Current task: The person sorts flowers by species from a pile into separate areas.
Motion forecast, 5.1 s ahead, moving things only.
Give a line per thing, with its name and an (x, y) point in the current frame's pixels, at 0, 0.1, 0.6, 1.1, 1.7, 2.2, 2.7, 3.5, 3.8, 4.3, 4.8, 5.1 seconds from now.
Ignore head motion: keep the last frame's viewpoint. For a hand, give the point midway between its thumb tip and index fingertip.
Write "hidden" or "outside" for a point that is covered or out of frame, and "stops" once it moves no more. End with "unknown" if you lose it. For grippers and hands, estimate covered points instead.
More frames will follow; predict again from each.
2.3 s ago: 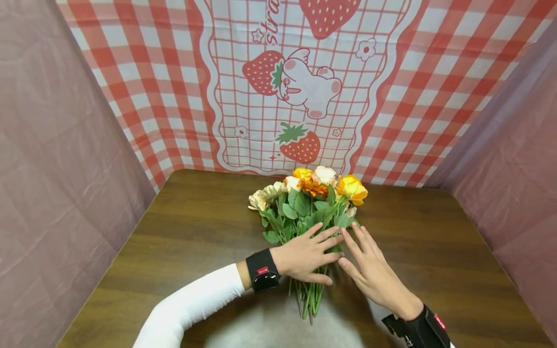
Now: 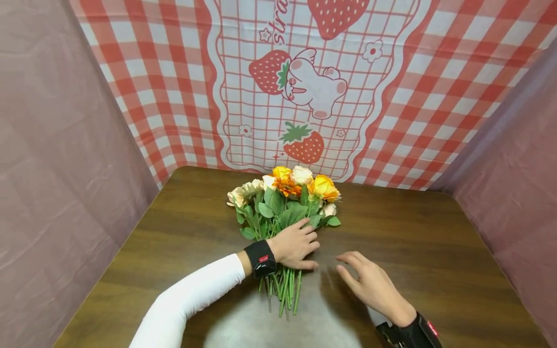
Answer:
bunch of mixed flowers: (282, 216) (279, 215) (266, 215) (248, 213) (230, 212) (221, 209) (214, 208) stops
yellow-orange rose: (315, 212) (312, 211) (298, 210) (280, 207) (260, 204) (250, 204) (243, 202) (245, 203) (245, 203) (247, 204) (268, 193) (289, 192)
dark orange gerbera daisy: (287, 215) (284, 214) (270, 214) (251, 212) (233, 211) (222, 208) (215, 207) stops
pale pink rose: (301, 178) (298, 177) (284, 176) (265, 174) (246, 172) (237, 171) (230, 169) stops
left hand: (321, 256) (317, 255) (304, 253) (288, 249) (271, 246) (260, 243) (253, 240) (247, 232) (239, 245) (242, 246) (268, 244) (296, 247)
right hand: (341, 262) (338, 263) (336, 267) (333, 269) (331, 269) (332, 268) (331, 269) (328, 268) (323, 267) (315, 267) (301, 267) (301, 259)

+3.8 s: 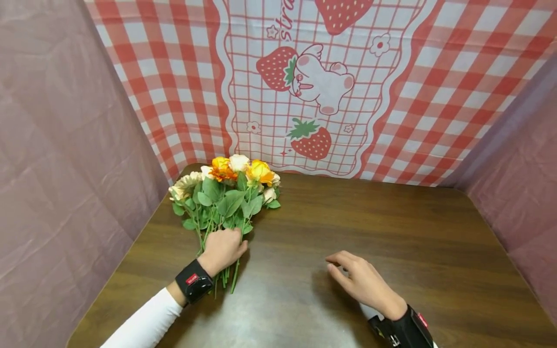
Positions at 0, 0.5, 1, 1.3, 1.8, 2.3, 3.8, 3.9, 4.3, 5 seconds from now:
yellow-orange rose: (252, 199) (255, 199) (275, 189) (296, 187) (311, 199) (337, 183) (433, 227) stops
left hand: (247, 239) (250, 240) (275, 238) (303, 241) (316, 251) (290, 225) (231, 218) (231, 219) (238, 236) (237, 235)
right hand: (330, 262) (322, 262) (308, 262) (308, 254) (309, 255) (336, 246) (449, 271) (449, 271) (438, 241) (410, 239)

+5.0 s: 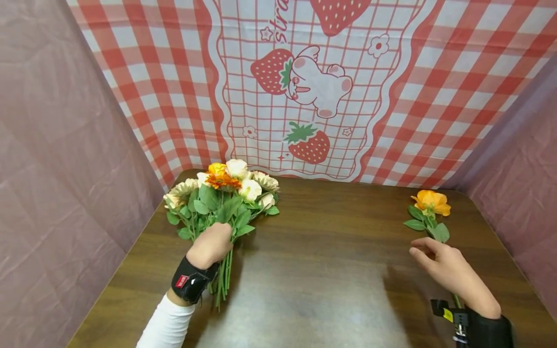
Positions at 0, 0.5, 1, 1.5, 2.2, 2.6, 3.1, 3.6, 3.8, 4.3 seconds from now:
peach rose: (240, 213) (240, 211) (240, 213) (251, 205) (309, 210) (324, 211) (374, 189) (427, 203) (436, 206) (430, 219)
left hand: (233, 244) (240, 239) (230, 248) (237, 242) (301, 257) (313, 265) (285, 264) (262, 262) (253, 260) (241, 258)
right hand: (412, 246) (397, 248) (391, 249) (375, 253) (307, 281) (310, 284) (359, 257) (411, 259) (428, 266) (436, 275)

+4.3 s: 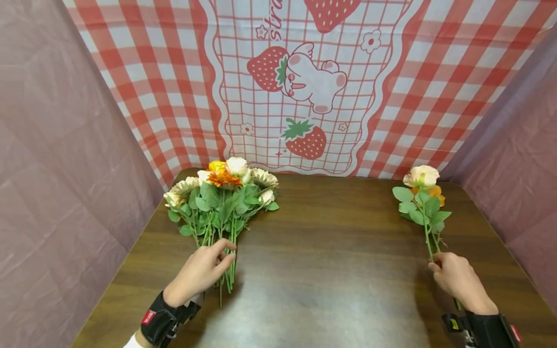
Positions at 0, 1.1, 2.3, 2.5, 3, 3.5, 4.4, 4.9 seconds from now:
peach rose: (424, 209) (411, 220) stops
dark orange gerbera daisy: (223, 208) (223, 208) (235, 202) (250, 202) (299, 214) (312, 219) (333, 220) (334, 221)
left hand: (242, 252) (224, 253) (241, 242) (257, 244) (298, 265) (303, 270) (273, 273) (256, 261)
right hand: (431, 263) (428, 268) (353, 264) (331, 269) (296, 280) (309, 283) (341, 267) (343, 265)

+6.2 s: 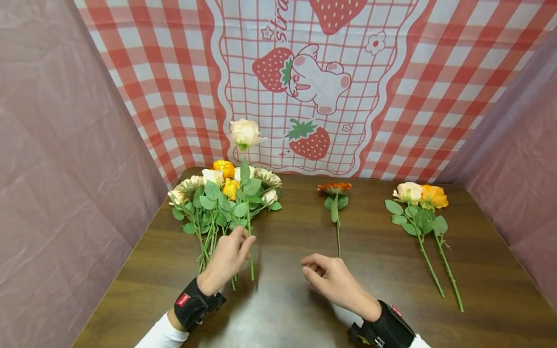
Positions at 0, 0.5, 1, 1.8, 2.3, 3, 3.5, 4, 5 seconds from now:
pale pink rose: (246, 179) (309, 202) (334, 204) (436, 213) (433, 221) stops
cream white rose: (245, 185) (245, 185) (245, 185) (245, 185) (245, 185) (245, 185) (246, 199) (241, 198) (282, 198)
left hand: (258, 240) (306, 271) (295, 274) (262, 266) (255, 265) (240, 262) (243, 252) (242, 248) (280, 261)
right hand: (307, 266) (302, 261) (333, 256) (441, 249) (443, 257) (427, 245) (367, 242) (337, 252) (299, 264)

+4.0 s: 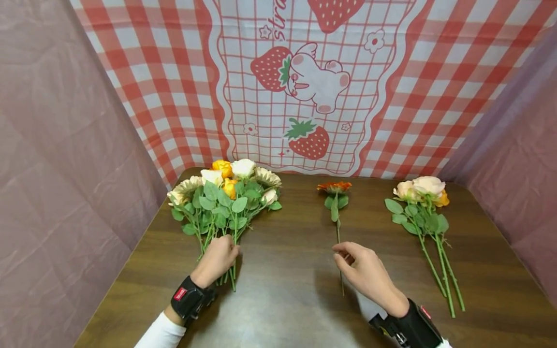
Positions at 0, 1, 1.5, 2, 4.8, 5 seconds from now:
cream white rose: (238, 199) (283, 198) (316, 200) (360, 187) (453, 226) (450, 226)
left hand: (242, 249) (280, 261) (306, 267) (305, 262) (255, 232) (240, 244)
right hand: (337, 252) (298, 264) (307, 257) (347, 237) (447, 259) (437, 262)

